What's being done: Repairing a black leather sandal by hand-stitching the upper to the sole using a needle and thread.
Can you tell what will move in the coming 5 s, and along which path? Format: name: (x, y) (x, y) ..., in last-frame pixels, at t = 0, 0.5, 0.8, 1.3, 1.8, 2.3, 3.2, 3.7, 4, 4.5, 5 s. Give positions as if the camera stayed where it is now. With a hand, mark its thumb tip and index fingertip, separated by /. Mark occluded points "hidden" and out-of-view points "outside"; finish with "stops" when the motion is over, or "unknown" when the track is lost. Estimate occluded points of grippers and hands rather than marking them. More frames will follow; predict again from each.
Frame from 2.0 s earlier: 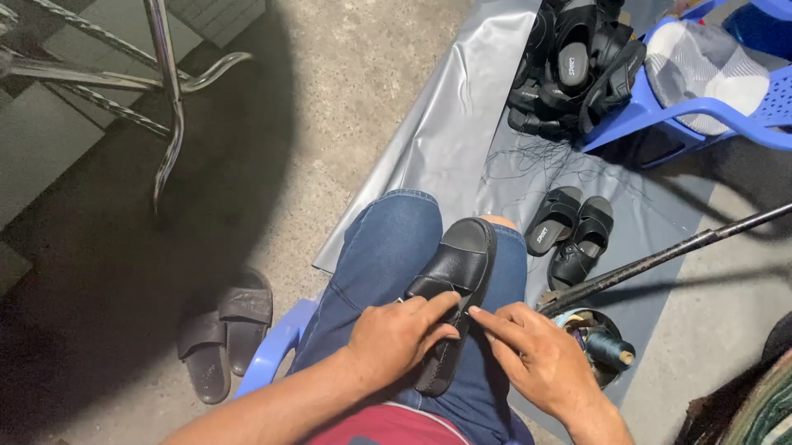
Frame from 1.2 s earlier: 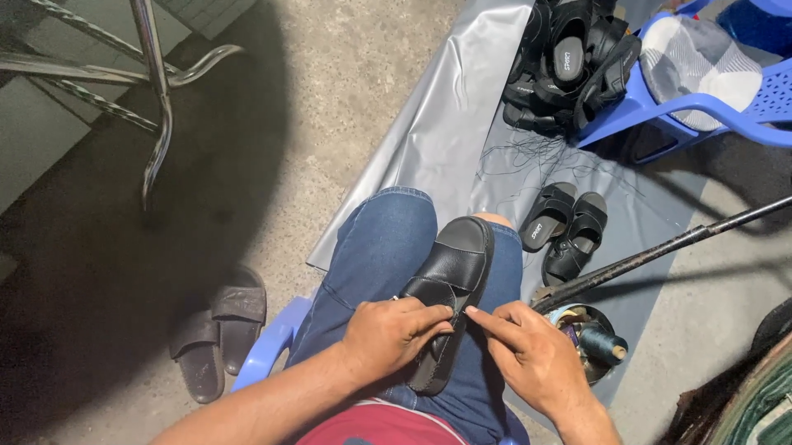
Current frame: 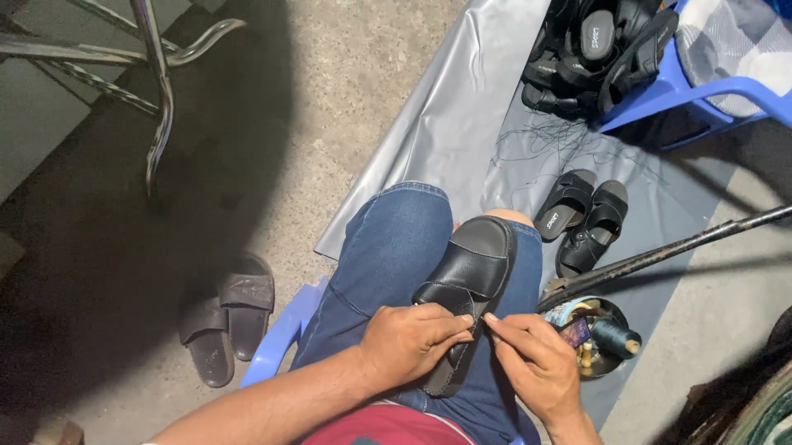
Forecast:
black leather sandal: (465, 297) (469, 304) (473, 309) (475, 306) (473, 306) (475, 307) (474, 304) (467, 312) (464, 309) (485, 322) (464, 307)
wooden-handled stitching awl: hidden hidden hidden hidden (478, 315) (528, 351) (490, 344) (716, 374) (512, 342) (513, 331) (513, 335)
black stitching thread: (349, 303) hidden hidden hidden hidden (465, 317) (462, 304) (471, 315) (476, 322) (479, 309) (475, 312)
left hand: (470, 336)/(470, 321) (460, 333)/(463, 324) (436, 346)/(426, 334) (461, 309)/(452, 295) (454, 328)/(472, 315) (460, 326)/(459, 306) (460, 326)/(457, 302) (424, 325)/(419, 329) (418, 347)/(397, 352) (484, 383)/(475, 307) (449, 309)/(468, 300)
right hand: (501, 336)/(490, 320) (492, 335)/(487, 319) (488, 342)/(482, 316) (486, 343)/(483, 316) (484, 343)/(481, 315) (494, 350)/(500, 310) (470, 334)/(463, 323) (779, 332)/outside (487, 332)/(489, 316) (492, 320)/(490, 312) (488, 319)/(488, 312)

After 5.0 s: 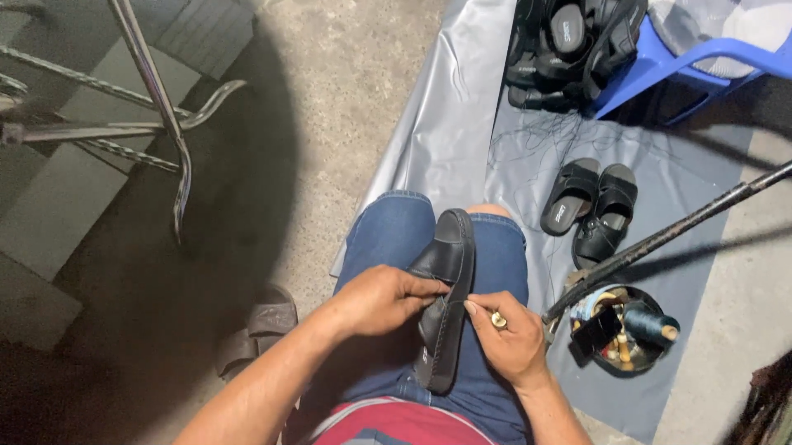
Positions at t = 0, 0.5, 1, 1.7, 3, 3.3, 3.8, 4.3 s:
wooden-handled stitching awl: (497, 319) (496, 339) (464, 301) (464, 298) hidden hidden (462, 301) (462, 299)
left hand: (429, 300)/(449, 290) (410, 300)/(424, 309) (426, 312)/(417, 290) (450, 319)/(449, 304) (455, 319)/(460, 307) (454, 323)/(456, 307) (431, 335)/(438, 339) (445, 308)/(445, 294)
right hand: (472, 306)/(471, 300) (460, 343)/(452, 315) (491, 327)/(465, 304) (495, 322)/(467, 300) (489, 315)/(469, 303) (482, 315)/(471, 303) (480, 321)/(470, 301) (479, 321)/(467, 298)

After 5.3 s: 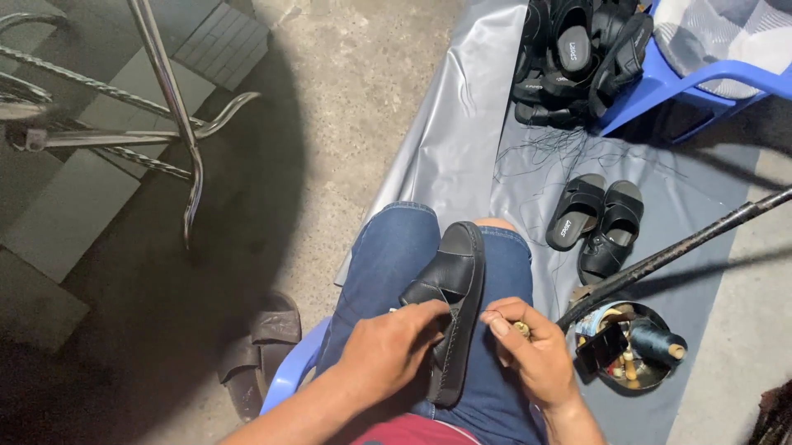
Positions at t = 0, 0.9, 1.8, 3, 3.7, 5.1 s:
wooden-handled stitching awl: (520, 328) (623, 311) (515, 328) (473, 308) (475, 307) (464, 309)
black stitching thread: (473, 316) hidden (470, 314) hidden (376, 273) hidden
left hand: (437, 335)/(447, 312) (415, 326)/(401, 333) (443, 320)/(451, 301) (423, 315)/(429, 301) (463, 324)/(461, 311) (459, 329)/(459, 321)
right hand: (497, 321)/(487, 325) (593, 292)/(612, 260) (484, 320)/(478, 313) (503, 336)/(475, 309) (509, 334)/(478, 308) (486, 331)/(473, 312)

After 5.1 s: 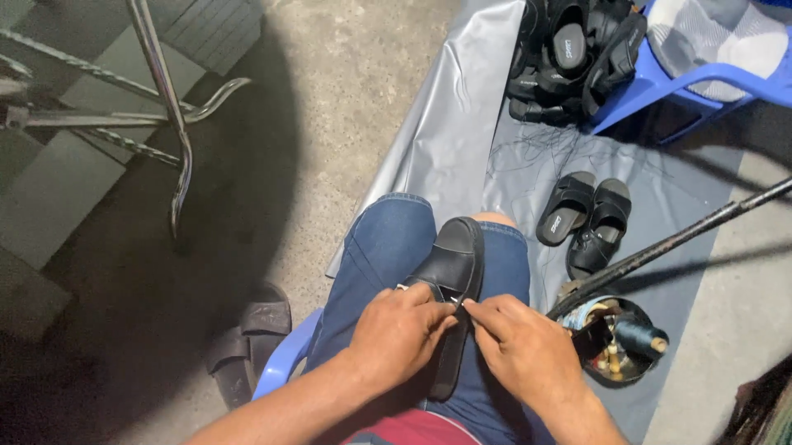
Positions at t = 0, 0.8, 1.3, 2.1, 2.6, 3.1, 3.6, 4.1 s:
wooden-handled stitching awl: (458, 300) (461, 303) (457, 295) (529, 334) (506, 323) (470, 326) (718, 333) (508, 317)
black stitching thread: hidden hidden hidden (442, 298) (463, 309) (429, 306) (450, 306) (469, 306)
left hand: (453, 320)/(452, 312) (455, 325)/(457, 331) (435, 297)/(430, 281) (430, 288)/(427, 284) (409, 306)/(404, 273) (421, 342)/(427, 301) (389, 294)/(393, 291) (392, 326)/(389, 331)
right hand: (479, 322)/(467, 304) (481, 326)/(466, 305) (474, 320)/(466, 297) (497, 339)/(500, 294) (475, 319)/(469, 319) (447, 320)/(439, 308) (780, 286)/(787, 305) (483, 307)/(482, 299)

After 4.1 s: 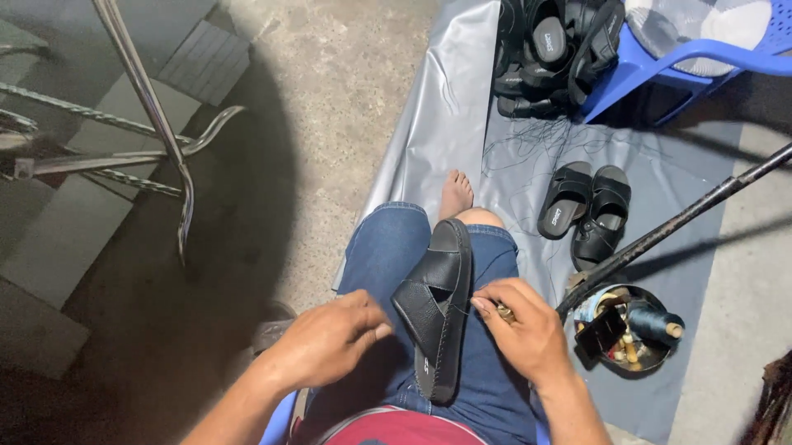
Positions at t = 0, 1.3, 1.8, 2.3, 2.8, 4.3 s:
wooden-handled stitching awl: (504, 313) (512, 316) (461, 297) (458, 294) (465, 295) hidden
black stitching thread: (463, 305) hidden hidden hidden (358, 279) (358, 278)
left hand: (387, 330)/(387, 336) (413, 301)/(415, 313) (381, 291)/(386, 278) (447, 308)/(447, 301) (454, 308)/(455, 302) (458, 311)/(461, 307)
right hand: (477, 305)/(476, 297) (481, 319)/(472, 291) (490, 319)/(464, 297) (492, 319)/(462, 294) (501, 320)/(469, 294) (488, 307)/(469, 296)

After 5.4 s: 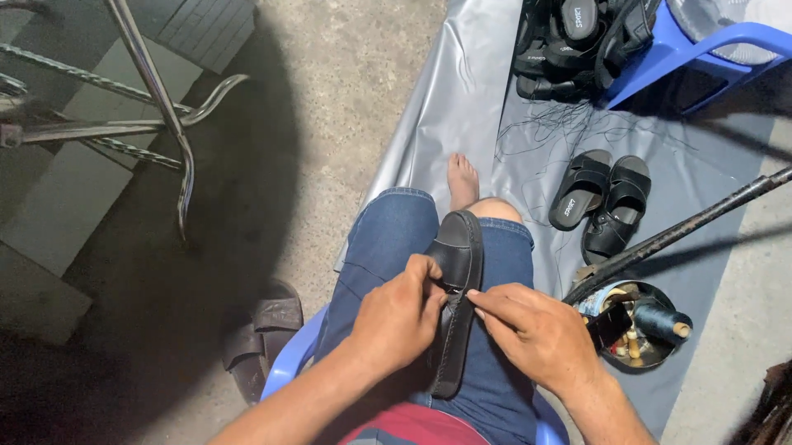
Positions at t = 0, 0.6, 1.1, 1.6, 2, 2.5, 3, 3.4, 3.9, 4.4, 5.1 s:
wooden-handled stitching awl: (459, 292) (513, 310) (520, 316) (563, 319) (514, 313) (515, 305) (520, 317) (532, 276) (469, 291) (471, 290) hidden
black stitching thread: (361, 274) (417, 293) (467, 309) (508, 279) (487, 287) (465, 295) (469, 305) hidden hidden hidden hidden
left hand: (439, 295)/(434, 279) (447, 284)/(444, 282) (419, 312)/(433, 289) (418, 291)/(414, 288) (399, 312)/(383, 319) (454, 337)/(438, 292) (439, 316)/(448, 292) (248, 222)/(259, 212) (449, 309)/(428, 288) (454, 305)/(457, 294) (458, 306)/(464, 296)
right hand: (483, 311)/(471, 297) (522, 327)/(507, 292) (495, 312)/(486, 318) (570, 272)/(563, 259) (492, 305)/(493, 275) (485, 300)/(478, 294) (485, 311)/(491, 328) (552, 297)/(527, 271) (502, 316)/(473, 293) (510, 316)/(476, 291) (500, 307)/(477, 291)

